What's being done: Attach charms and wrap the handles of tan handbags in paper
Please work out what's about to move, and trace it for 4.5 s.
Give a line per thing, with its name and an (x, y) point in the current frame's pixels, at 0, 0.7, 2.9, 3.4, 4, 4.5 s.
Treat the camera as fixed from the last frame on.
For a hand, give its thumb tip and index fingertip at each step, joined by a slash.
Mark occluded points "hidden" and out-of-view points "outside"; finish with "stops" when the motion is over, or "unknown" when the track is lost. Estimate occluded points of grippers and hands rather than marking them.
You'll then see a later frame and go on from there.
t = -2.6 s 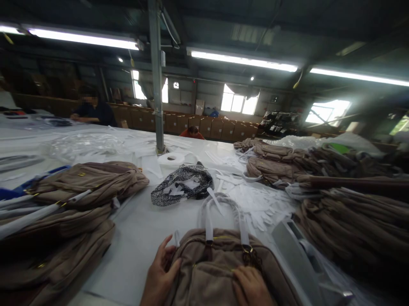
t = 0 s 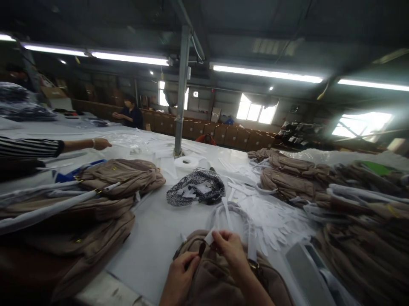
tan handbag with white-wrapped handles: (227, 281) (228, 283) (207, 258) (215, 277) (227, 283) (229, 286)
small white paper strip: (210, 237) (198, 245) (200, 247) (199, 249) (202, 246) (207, 247)
left hand: (200, 256)/(204, 252) (194, 256)/(193, 242) (201, 254)/(202, 257) (202, 254)/(203, 260) (203, 249)/(204, 254) (202, 268)/(211, 254)
right hand: (213, 229)/(212, 241) (203, 242)/(197, 249) (200, 250)/(198, 252) unknown

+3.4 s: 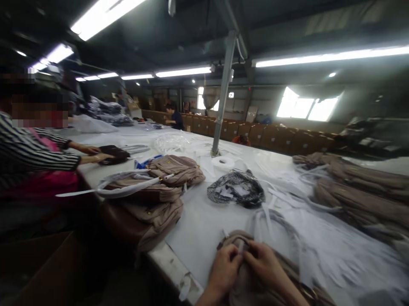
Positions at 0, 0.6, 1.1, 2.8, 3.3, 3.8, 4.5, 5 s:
tan handbag with white-wrapped handles: (259, 285) (272, 300) (271, 305) hidden hidden outside (271, 299) (271, 299)
small white paper strip: (242, 251) (245, 248) (249, 251) hidden hidden (250, 253) (248, 251) (247, 250)
left hand: (244, 256)/(245, 262) (246, 252)/(246, 257) (245, 270)/(253, 259) unknown

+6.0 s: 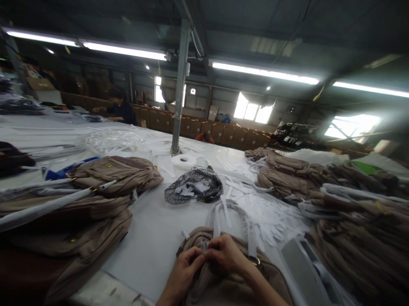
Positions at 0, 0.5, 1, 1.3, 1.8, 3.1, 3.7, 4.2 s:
tan handbag with white-wrapped handles: (227, 279) (227, 279) (227, 279) (227, 279) (227, 279) (235, 294) (261, 297) (289, 296)
small white paper strip: (205, 247) (204, 245) (206, 246) (208, 247) (210, 245) (193, 257) (197, 258) (199, 259)
leopard charm with gold ring and braided strap: (256, 265) (256, 265) (256, 265) (256, 265) (256, 265) (256, 265) (256, 265) (261, 272)
left hand: (205, 255)/(204, 264) (204, 253)/(205, 260) (204, 254)/(206, 262) (207, 254)/(210, 248) (206, 263)/(212, 258) (198, 267)/(187, 252) (217, 255)/(209, 242) (256, 294)/(253, 287)
right hand: (208, 254)/(211, 261) (216, 252)/(209, 245) (209, 251)/(205, 251) (210, 249)/(206, 251) (207, 245)/(208, 249) (278, 301)/(270, 285) (274, 286)/(267, 279) (267, 268)/(265, 262)

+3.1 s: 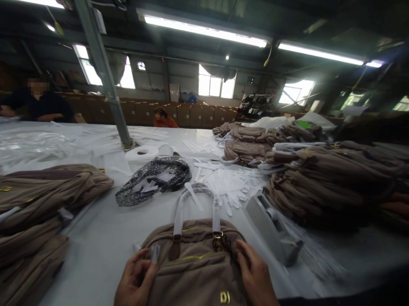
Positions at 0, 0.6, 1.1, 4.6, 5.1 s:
tan handbag with white-wrapped handles: (195, 272) (195, 269) (194, 285) stops
small white paper strip: (155, 253) (161, 253) (165, 252) stops
leopard charm with gold ring and braided strap: (221, 245) (221, 245) (226, 238) hidden hidden
left hand: (158, 263)/(148, 251) (176, 243)/(171, 233) (221, 257)/(219, 252) unknown
right hand: (239, 254)/(234, 243) (236, 244)/(232, 239) (230, 231)/(229, 226) unknown

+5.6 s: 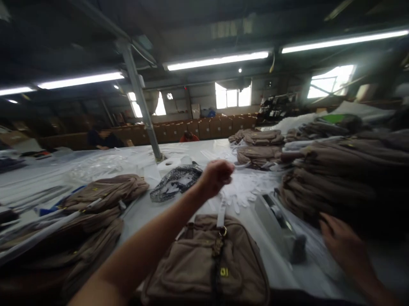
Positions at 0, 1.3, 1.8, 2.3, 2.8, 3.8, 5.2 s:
leopard charm with gold ring and braided strap: (218, 247) (213, 233) (212, 230) (212, 230) (212, 226) (209, 226) (212, 228)
left hand: (236, 170)/(231, 173) (217, 235)/(214, 242) (216, 236)/(216, 244) (219, 235)/(219, 244) (219, 233)/(220, 242) (217, 231)/(217, 240) (218, 237)/(221, 244)
right hand: (327, 225)/(319, 218) (219, 240)/(219, 240) (220, 245)/(220, 242) (220, 249)/(221, 242) (224, 235)/(222, 235) (218, 235)/(219, 240) (220, 234)/(221, 240)

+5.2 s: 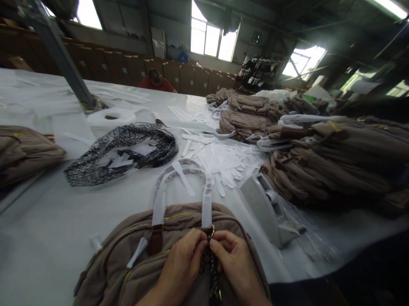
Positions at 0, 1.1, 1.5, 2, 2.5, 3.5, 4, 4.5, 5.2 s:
leopard charm with gold ring and braided strap: (208, 256) (208, 250) (206, 249) (205, 248) (204, 248) (202, 249) stops
left hand: (205, 241)/(208, 250) (210, 208)/(208, 210) (207, 207)/(205, 211) (208, 209)/(205, 211) (206, 210)/(203, 212) (208, 211)/(206, 209) (208, 210)/(205, 210) stops
right hand: (210, 239)/(208, 241) (229, 228)/(223, 223) (225, 229)/(220, 226) (225, 227)/(219, 226) (224, 226)/(218, 223) (212, 225)/(202, 221) (212, 229)/(202, 228) (211, 227)/(201, 226) (213, 225)/(205, 224)

